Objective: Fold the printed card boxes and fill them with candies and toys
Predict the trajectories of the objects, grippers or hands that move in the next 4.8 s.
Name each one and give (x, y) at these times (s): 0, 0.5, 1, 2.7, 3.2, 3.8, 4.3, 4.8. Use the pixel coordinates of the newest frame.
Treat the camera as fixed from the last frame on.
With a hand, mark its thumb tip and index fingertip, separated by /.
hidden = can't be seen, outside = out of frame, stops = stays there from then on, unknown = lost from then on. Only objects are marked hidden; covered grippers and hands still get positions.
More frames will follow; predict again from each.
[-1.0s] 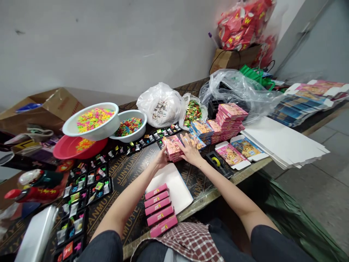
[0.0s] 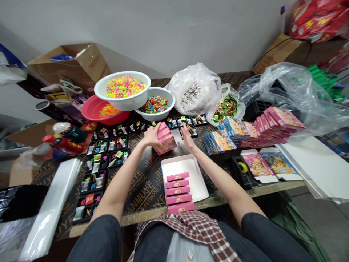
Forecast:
cardboard display box: (184, 182) (184, 182) (184, 182) hidden (168, 176) (171, 178) stops
stack of pink printed boxes: (174, 138) (169, 140) (167, 144) hidden (159, 155) stops
stack of blue printed boxes: (219, 142) (219, 142) (219, 142) (219, 142) (219, 142) (217, 142) (208, 146) (211, 156)
right hand: (186, 127)/(180, 123) (175, 124)/(166, 127) unknown

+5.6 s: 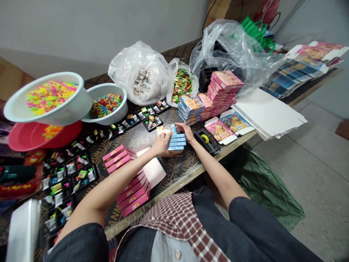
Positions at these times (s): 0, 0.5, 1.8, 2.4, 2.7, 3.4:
stack of blue printed boxes: (173, 139) (173, 143) (159, 161) (150, 177) (143, 177) (152, 185)
left hand: (169, 156)/(172, 133) (168, 158)/(172, 140) (158, 187)/(150, 145) (141, 198)/(137, 169) (147, 194)/(135, 166) (180, 103)/(182, 114)
right hand: (181, 122)/(173, 123) (172, 141)/(167, 131) (163, 177)/(168, 139) (157, 184)/(135, 165) (145, 195)/(127, 171) (191, 101)/(191, 97)

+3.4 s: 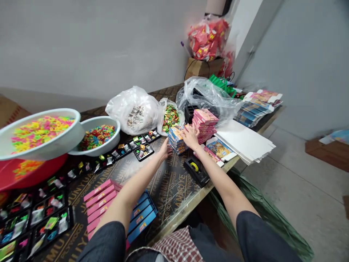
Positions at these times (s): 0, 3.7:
cardboard display box: (124, 217) (127, 230)
stack of blue printed boxes: (177, 139) (132, 197)
left hand: (170, 134)/(172, 143) (84, 208)/(116, 195)
right hand: (180, 131)/(180, 128) (135, 213)/(117, 180)

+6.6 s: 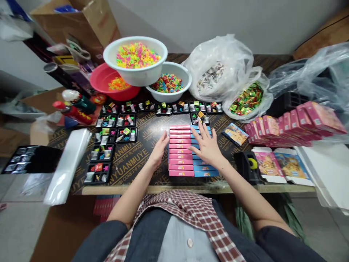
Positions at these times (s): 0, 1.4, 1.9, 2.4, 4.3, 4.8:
clear plastic bag: hidden (59, 161) (15, 150) (160, 135) (184, 113) (185, 120)
left hand: (168, 136)/(169, 131) (20, 169)/(20, 171) outside (120, 93)/(148, 91) (151, 106)/(155, 111) (168, 128)/(168, 136)
right hand: (187, 145)/(188, 127) (173, 142)/(169, 127) (169, 143)/(165, 124) (175, 145)/(169, 142) (209, 112)/(210, 112) (202, 134)/(201, 140)

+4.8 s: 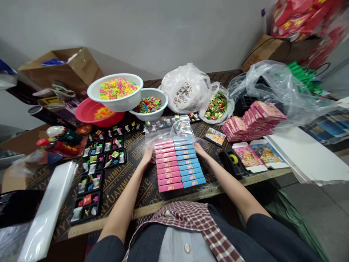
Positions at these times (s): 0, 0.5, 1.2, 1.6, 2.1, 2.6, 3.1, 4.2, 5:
cardboard display box: (179, 166) (177, 182) (177, 175) (177, 175) (177, 175) (177, 175) (175, 174) (182, 186) (182, 186)
stack of blue printed boxes: (191, 173) (191, 173) (191, 173) (191, 173) (191, 173) (191, 173) (189, 162) (194, 180) (194, 180)
clear plastic bag: (169, 134) (169, 139) (171, 146) (172, 153) (181, 201) (183, 201) (178, 178) (179, 187) (168, 201)
left hand: (156, 144)/(157, 152) (155, 156)/(154, 158) (152, 162)/(147, 153) (147, 157)/(148, 160) (152, 233)/(156, 231) (160, 234)/(163, 232) (147, 147)/(141, 154) (158, 176)/(142, 157) (135, 182)/(137, 167)
right hand: (187, 143)/(188, 148) (186, 149)/(188, 154) (192, 156)/(194, 144) (196, 148)/(194, 150) (215, 202)/(212, 201) (211, 210)/(208, 211) (201, 145)/(205, 153) (185, 195)/(178, 184) (133, 172)/(121, 168)

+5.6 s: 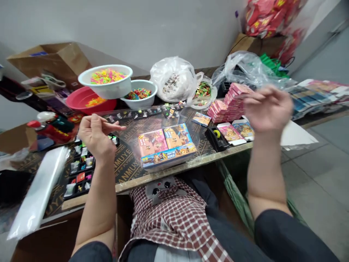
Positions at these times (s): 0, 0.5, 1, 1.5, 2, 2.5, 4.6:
cardboard display box: (166, 147) (166, 147) (166, 147) (166, 147) (169, 146) (168, 144) (165, 139)
stack of blue printed boxes: (177, 136) (177, 136) (177, 136) (177, 136) (177, 136) (177, 136) (174, 125)
left hand: (96, 109)/(103, 121) (86, 115)/(97, 118) (81, 110)/(93, 114) (169, 159)/(167, 159) (166, 153)/(163, 154) (147, 150)/(146, 158) (141, 137)/(139, 143)
right hand: (269, 84)/(252, 102) (263, 149)/(263, 139) (150, 105)/(145, 83) (171, 125)/(172, 131) (177, 165)/(172, 167) (175, 158)/(173, 161) (187, 128)/(186, 132)

